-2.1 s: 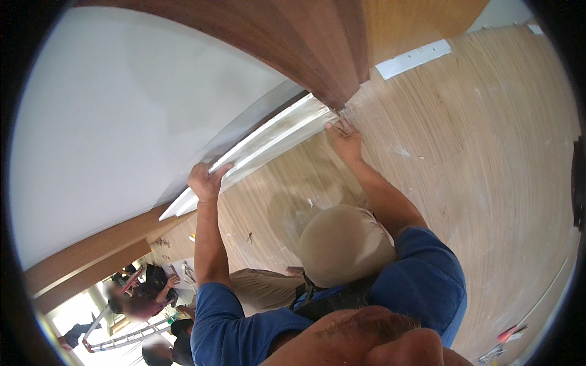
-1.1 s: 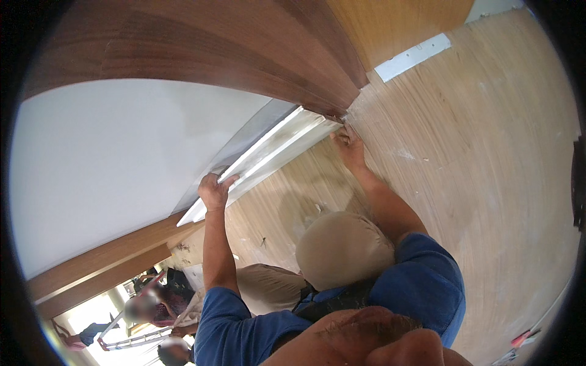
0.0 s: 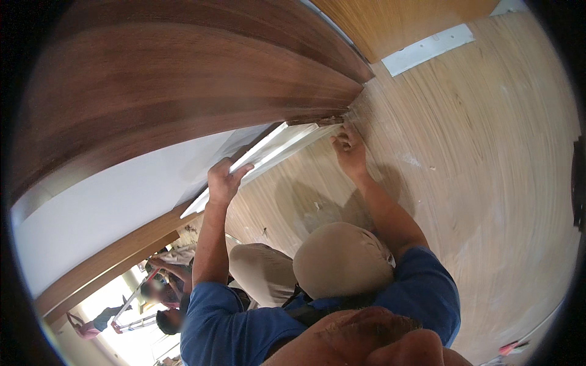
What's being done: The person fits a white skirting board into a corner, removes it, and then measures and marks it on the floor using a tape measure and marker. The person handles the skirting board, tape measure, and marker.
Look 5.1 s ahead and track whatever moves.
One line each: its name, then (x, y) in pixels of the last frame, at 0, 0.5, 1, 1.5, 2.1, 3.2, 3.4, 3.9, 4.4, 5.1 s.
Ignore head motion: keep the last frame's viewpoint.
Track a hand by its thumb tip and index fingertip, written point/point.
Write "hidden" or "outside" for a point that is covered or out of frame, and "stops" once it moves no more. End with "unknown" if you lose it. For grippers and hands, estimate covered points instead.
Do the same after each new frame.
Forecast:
white skirting board: (261, 157) (262, 162) (260, 165) (259, 160) (240, 171) (243, 172) (241, 173) (222, 188) (267, 162) (264, 167)
left hand: (250, 167)/(230, 173) (252, 173)/(234, 175) (250, 174)/(235, 172) (253, 167)/(233, 172) (250, 172)/(230, 154) (235, 180)/(224, 175) (234, 178)/(219, 168) (278, 152)/(254, 121) (310, 118)/(301, 95) (310, 124)/(294, 100)
right hand: (332, 139)/(344, 124) (333, 143)/(344, 126) (334, 143)/(344, 127) (332, 141)/(345, 123) (364, 150)/(378, 131) (356, 140)/(371, 115) (352, 139)/(369, 113) (398, 161)/(420, 141) (438, 195)/(461, 184) (436, 194)/(458, 183)

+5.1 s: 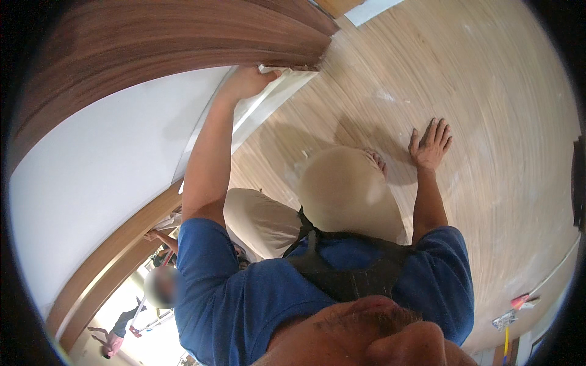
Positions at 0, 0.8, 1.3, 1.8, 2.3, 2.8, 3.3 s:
left hand: (284, 73)/(269, 57) (278, 73)/(269, 61) (277, 74)/(270, 63) (279, 73)/(272, 60) (278, 73)/(265, 68) (279, 79)/(263, 61) (276, 82)/(269, 66)

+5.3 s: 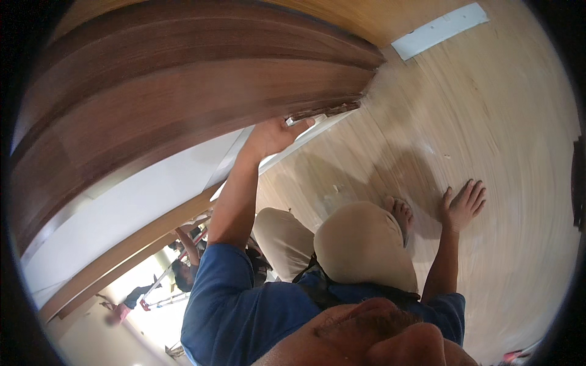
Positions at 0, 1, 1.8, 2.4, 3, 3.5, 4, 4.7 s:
white skirting board: (273, 158) (309, 123) (292, 143) (294, 143) (288, 151) (277, 156) (249, 165) (261, 157)
left hand: (310, 122)/(293, 118) (307, 122)/(288, 129) (310, 116)/(280, 126) (303, 119)/(279, 113) (305, 113)/(290, 99) (314, 112)/(304, 94) (258, 158)/(239, 141) (245, 172)/(230, 162)
right hand: (451, 187)/(474, 178) (449, 190)/(473, 183) (452, 188)/(475, 179) (450, 187)/(473, 178) (452, 185)/(472, 176) (456, 183)/(477, 174) (463, 178)/(484, 169) (341, 112)/(346, 101)

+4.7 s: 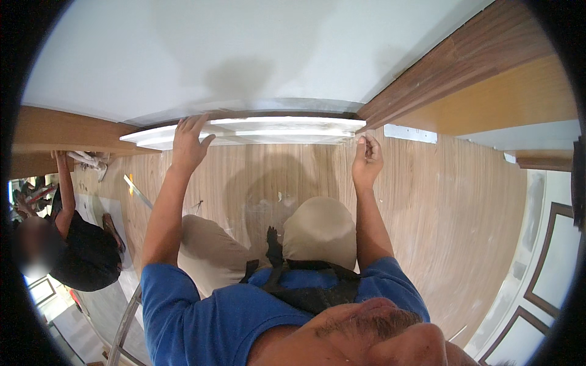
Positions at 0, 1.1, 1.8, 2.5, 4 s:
white skirting board: (247, 130) (217, 171) (280, 219) (290, 347) outside
left hand: (211, 134)/(207, 112) (261, 179)/(266, 166) outside outside outside
right hand: (359, 142)/(363, 138) (283, 173)/(292, 160) (402, 201)/(395, 181) (310, 350)/(296, 329) outside

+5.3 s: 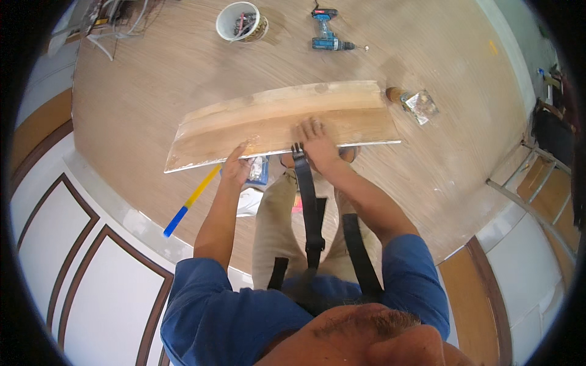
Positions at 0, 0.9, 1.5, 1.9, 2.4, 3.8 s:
white skirting board: (279, 124) (277, 99) (287, 102) (290, 89) (289, 83) (274, 99)
yellow tape measure: (361, 98) (361, 98) (361, 98) (361, 98) (361, 98) (336, 100)
left hand: (241, 145)/(244, 140) (227, 107)/(234, 107) (281, 99)/(268, 83) (292, 72)/(269, 72) (286, 57)/(269, 60) (323, 87)/(324, 94)
right hand: (305, 144)/(299, 126) (306, 100)/(299, 94) (297, 92)/(296, 86) (371, 77)/(374, 71) (356, 109)/(370, 100) (335, 110)/(342, 96)

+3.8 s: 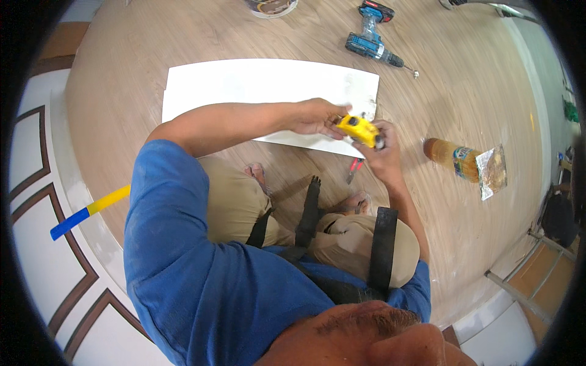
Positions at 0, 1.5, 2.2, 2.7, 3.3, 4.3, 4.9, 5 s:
yellow tape measure: (361, 130) (379, 100) (394, 91) (390, 89) (360, 84) (405, 90) stops
left hand: (348, 102)/(344, 118) (277, 66)/(276, 60) (216, 67)/(208, 70) (210, 65)/(205, 70) (222, 62)/(211, 58) (229, 66)/(211, 60) unknown
right hand: (358, 143)/(373, 125) (373, 109)/(374, 79) (392, 100)/(394, 79) (385, 95)/(385, 77) (358, 93)/(358, 76) (399, 101)/(402, 84) (394, 102)/(403, 87) (394, 102)/(404, 88)

